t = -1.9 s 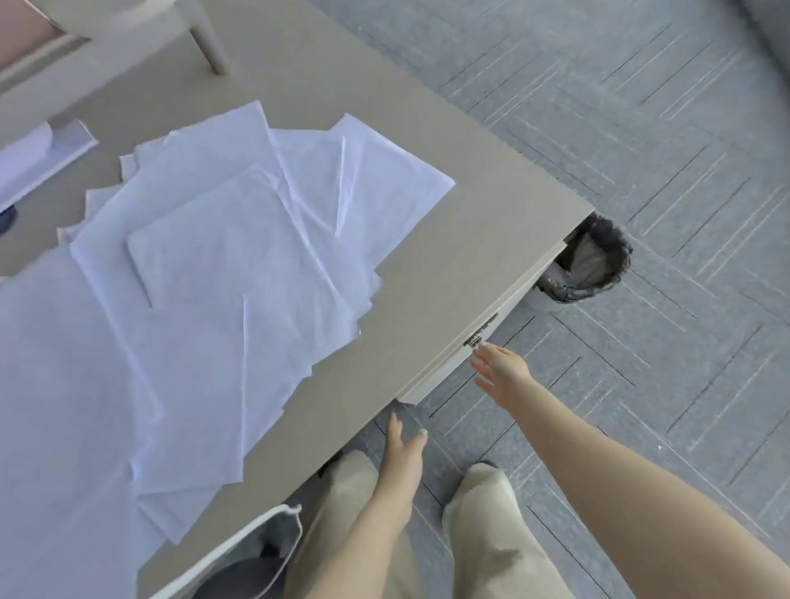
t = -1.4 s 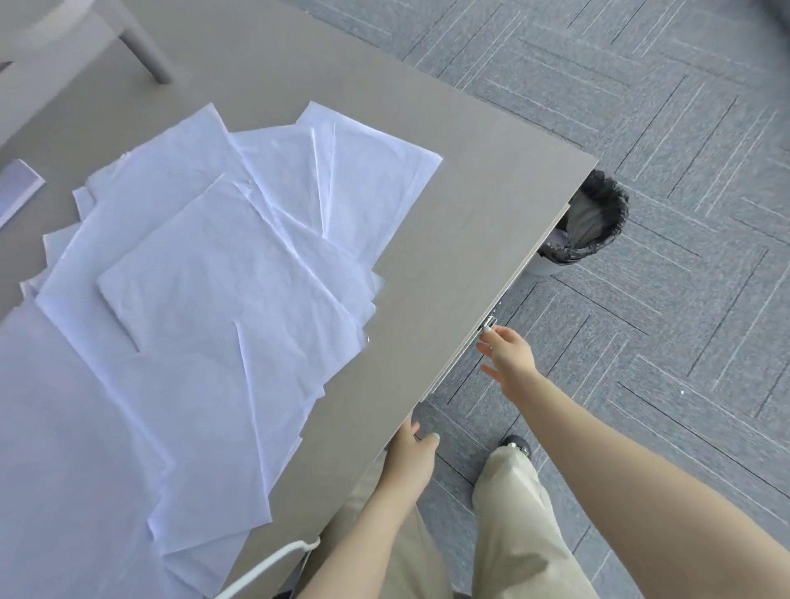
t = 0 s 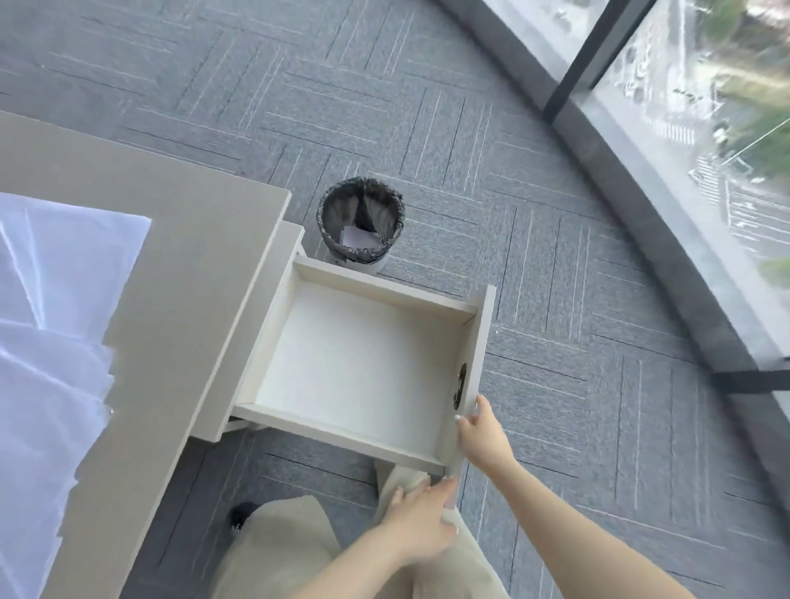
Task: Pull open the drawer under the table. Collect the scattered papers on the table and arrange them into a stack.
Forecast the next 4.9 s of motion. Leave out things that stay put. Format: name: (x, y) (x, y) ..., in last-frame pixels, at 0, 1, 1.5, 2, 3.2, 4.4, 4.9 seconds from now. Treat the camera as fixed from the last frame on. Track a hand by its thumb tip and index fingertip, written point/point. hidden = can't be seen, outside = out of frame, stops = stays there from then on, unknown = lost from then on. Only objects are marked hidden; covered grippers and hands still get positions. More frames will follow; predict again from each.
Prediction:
left hand: (449, 519)/(451, 473) outside outside outside outside outside outside
right hand: (458, 418)/(469, 398) outside outside outside outside outside outside

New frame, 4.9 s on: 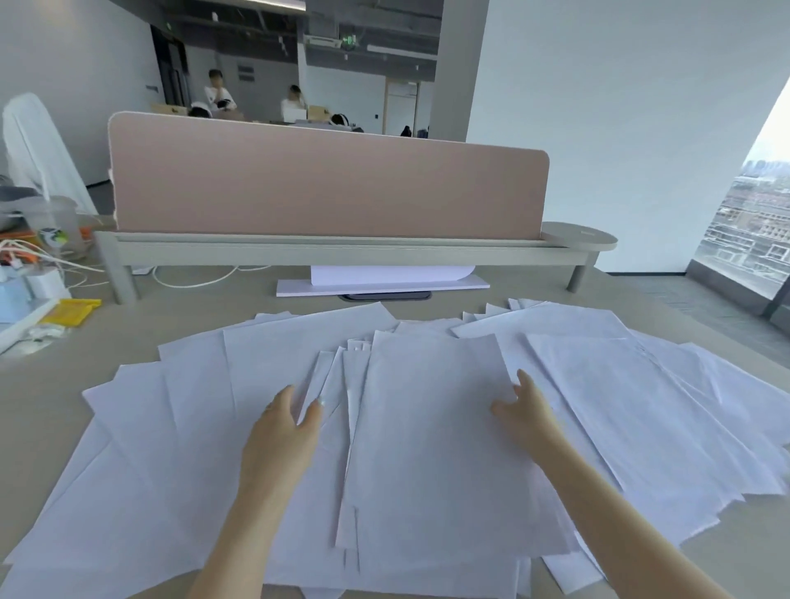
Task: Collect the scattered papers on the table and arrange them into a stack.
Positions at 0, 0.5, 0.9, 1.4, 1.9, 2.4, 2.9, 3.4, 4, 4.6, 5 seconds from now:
bunch of white paper sheets: (444, 451) (412, 440) (403, 370) (362, 289) (342, 293) (337, 306) (165, 442) (8, 578) (95, 466) stops
bunch of white paper sheets: hidden hidden hidden hidden hidden (433, 480) (433, 480) (433, 480) (433, 480) (419, 436) (319, 391)
left hand: (314, 396)/(292, 379) (359, 377)/(341, 378) (342, 346)/(337, 337) (293, 256)/(291, 253) (264, 212)/(268, 212) (270, 280)/(270, 276) (93, 417)/(84, 418) outside (281, 434)/(267, 405) (298, 406)/(316, 385) (233, 334)/(268, 326)
right hand: (499, 407)/(509, 379) (486, 411)/(481, 376) (471, 346)/(506, 343) (423, 249)/(423, 243) (413, 222)/(404, 230) (396, 280)/(385, 286) (242, 399)/(255, 376) (134, 488)/(143, 464) (327, 419)/(329, 392) (327, 422)/(322, 393) (333, 415)/(344, 375)

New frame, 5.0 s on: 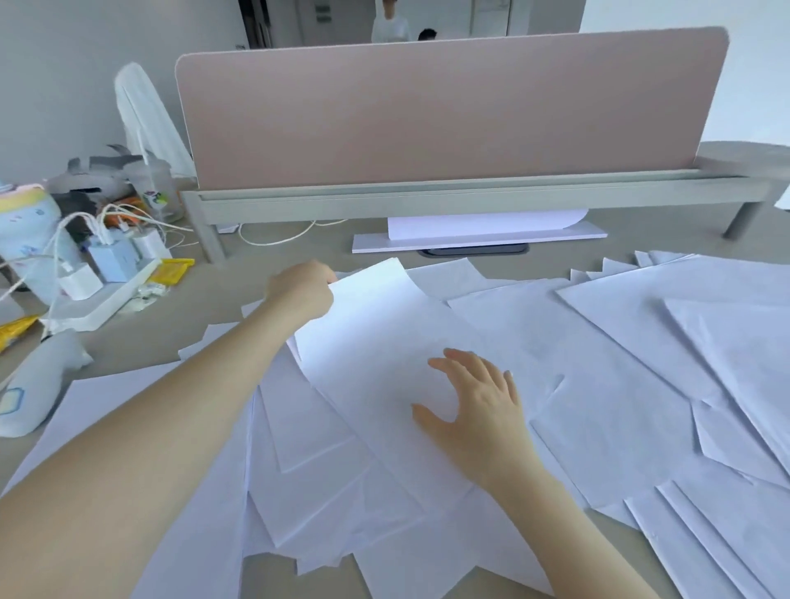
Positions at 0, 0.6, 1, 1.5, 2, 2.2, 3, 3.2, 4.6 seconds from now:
bunch of white paper sheets: (395, 371) (590, 394) (626, 403) (623, 398) (615, 390) (618, 384) (390, 301) (402, 327) (413, 402)
left hand: (307, 298)/(341, 289) (424, 281)/(406, 272) (481, 314)/(480, 326) (509, 314)/(499, 327) (475, 308)/(462, 302) (487, 309)/(478, 320) (359, 230)/(363, 238) (396, 289)/(394, 267) (387, 307)/(377, 292)
right hand: (413, 396)/(425, 349) (489, 387)/(497, 343) (499, 357)/(522, 333) (501, 340)/(521, 324) (534, 378)/(523, 337) (530, 380)/(522, 339) (454, 387)/(457, 354) (451, 394)/(447, 378) (511, 372)/(494, 351)

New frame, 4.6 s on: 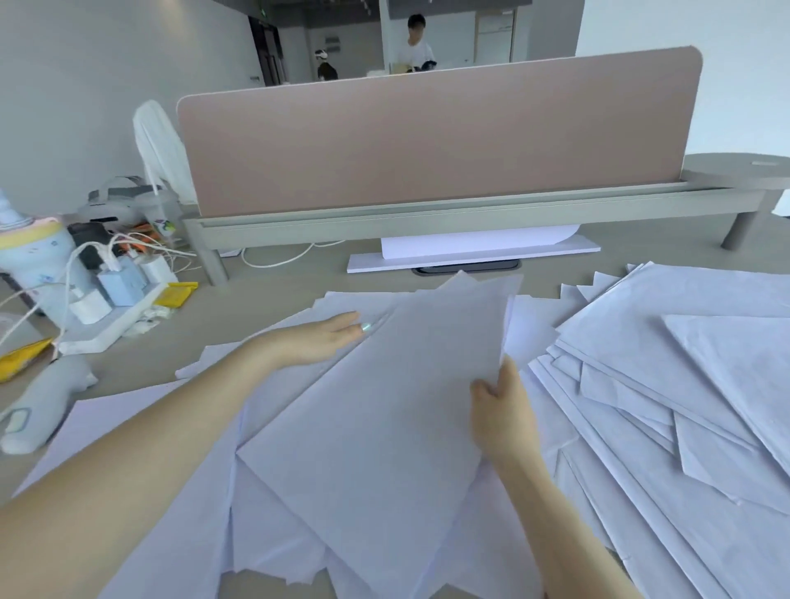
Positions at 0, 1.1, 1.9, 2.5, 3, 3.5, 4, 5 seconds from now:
bunch of white paper sheets: (389, 420) (371, 448) (384, 445) (478, 460) (421, 419) (397, 251) (381, 272) (379, 325)
left hand: (366, 326)/(359, 311) (267, 415)/(241, 387) (264, 406)/(236, 377) (257, 428)/(282, 402) (315, 368)/(290, 336) (289, 216)/(267, 178) (253, 156)/(241, 132) (296, 280)/(303, 272)
right hand: (487, 389)/(470, 369) (356, 346)/(374, 346) (419, 372)/(412, 363) (539, 407)/(527, 404) (474, 394)/(470, 379) (496, 243)/(494, 228) (501, 213)/(501, 202) (497, 268)/(483, 264)

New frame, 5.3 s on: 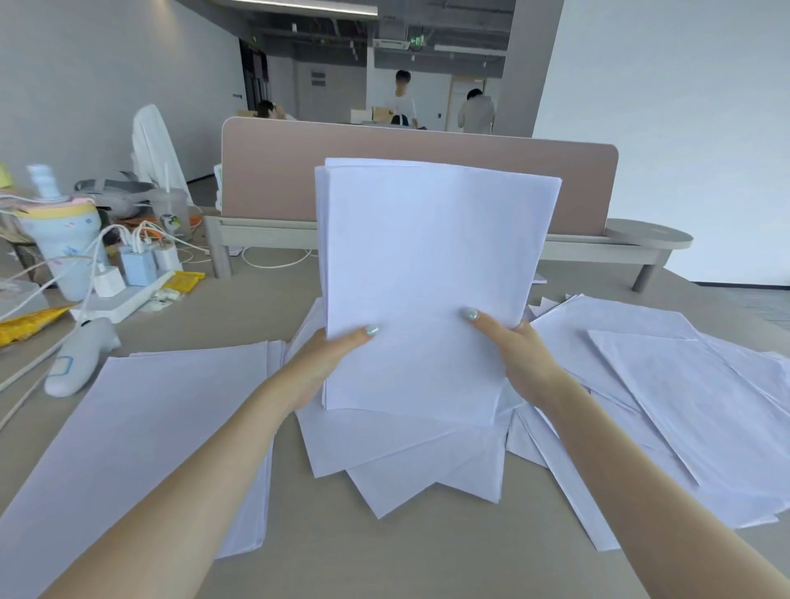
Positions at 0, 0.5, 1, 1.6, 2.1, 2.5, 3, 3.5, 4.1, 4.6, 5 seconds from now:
bunch of white paper sheets: (426, 290) (248, 385) (166, 449) (226, 444) stops
bunch of white paper sheets: (401, 451) (401, 451) (401, 451) (401, 451) (385, 373) (423, 357) (433, 368) (437, 371) (418, 221) (442, 124) (433, 223)
left hand: (382, 328)/(377, 321) (205, 362)/(207, 355) (91, 438)/(69, 393) (347, 392)/(338, 352) (326, 330)/(293, 316) (361, 319)/(340, 322) (376, 331)/(342, 326) (368, 338)/(353, 344) (330, 221)/(325, 210) (331, 186)/(326, 171) (344, 244)/(340, 239)
right hand: (462, 309)/(455, 304) (313, 357)/(303, 339) (370, 312)/(402, 267) (413, 364)/(417, 337) (443, 385)/(474, 354) (442, 383)/(473, 347) (445, 382)/(471, 352) (449, 380)/(475, 353) (466, 350)/(494, 331) (476, 202)/(488, 187) (480, 272)/(517, 258)

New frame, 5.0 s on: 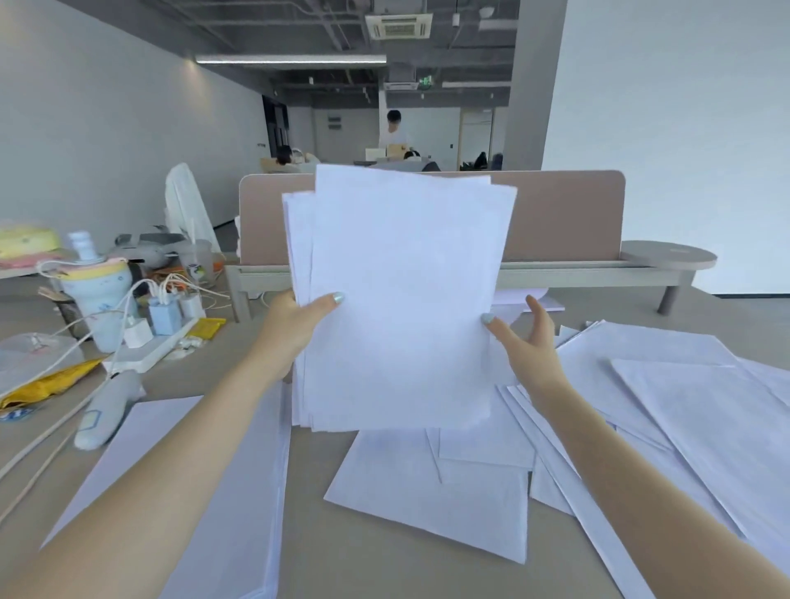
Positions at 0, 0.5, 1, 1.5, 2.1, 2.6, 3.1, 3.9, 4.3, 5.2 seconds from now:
bunch of white paper sheets: (397, 303) (384, 278) (389, 319) (398, 300) (403, 331) (408, 327) (192, 493) (255, 424) (245, 425) (245, 425)
single white paper sheet: (506, 364) (510, 314) (425, 258) (380, 285) hidden hidden hidden hidden hidden hidden
left hand: (347, 292)/(343, 287) (323, 281)/(325, 271) (341, 297)/(344, 295) (334, 274)/(332, 260) (322, 275)/(323, 269) (332, 361)/(343, 344) (96, 505)/(129, 467) (213, 429)/(206, 411) (358, 407)/(348, 384) (416, 368)/(392, 370)
right hand: (485, 311)/(524, 293) (504, 340)/(504, 347) (486, 258)/(459, 257) (492, 243)/(453, 253) (449, 305)/(440, 304) (437, 365)/(433, 361) (261, 471)/(255, 441) (218, 506)/(240, 454) (380, 433)/(393, 394) (492, 415)/(503, 402)

